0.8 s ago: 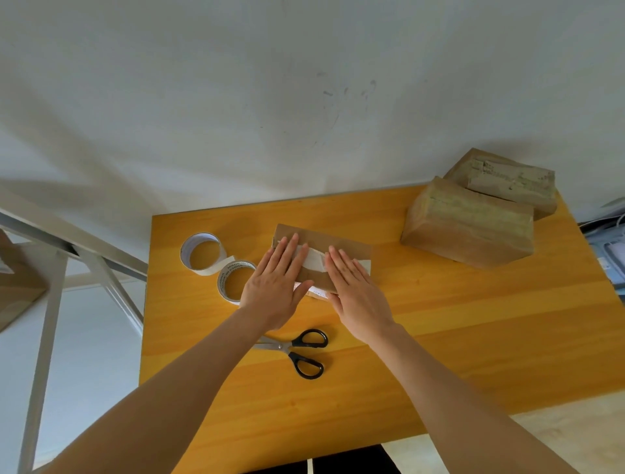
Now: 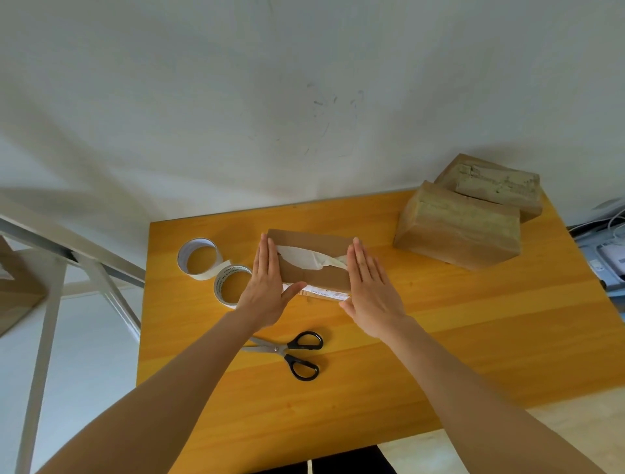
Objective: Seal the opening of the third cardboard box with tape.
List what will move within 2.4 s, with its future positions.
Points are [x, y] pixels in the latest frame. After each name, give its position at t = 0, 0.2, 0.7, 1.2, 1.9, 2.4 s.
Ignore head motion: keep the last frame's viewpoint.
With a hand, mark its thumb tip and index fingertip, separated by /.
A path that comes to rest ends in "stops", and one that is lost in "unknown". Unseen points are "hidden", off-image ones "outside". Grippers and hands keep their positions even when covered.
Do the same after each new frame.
small cardboard box with white tape: [311, 263] [315, 263] [315, 260] [317, 261] [344, 219] [349, 213]
left hand: [307, 281]/[270, 238] [309, 294]/[278, 242] [293, 282]/[279, 240] [268, 286]/[293, 262] [298, 248]/[325, 218] [329, 234]/[335, 205]
right hand: [338, 296]/[354, 244] [301, 296]/[296, 244] [329, 288]/[309, 256] [349, 305]/[320, 270] [375, 263]/[349, 227] [363, 246]/[351, 215]

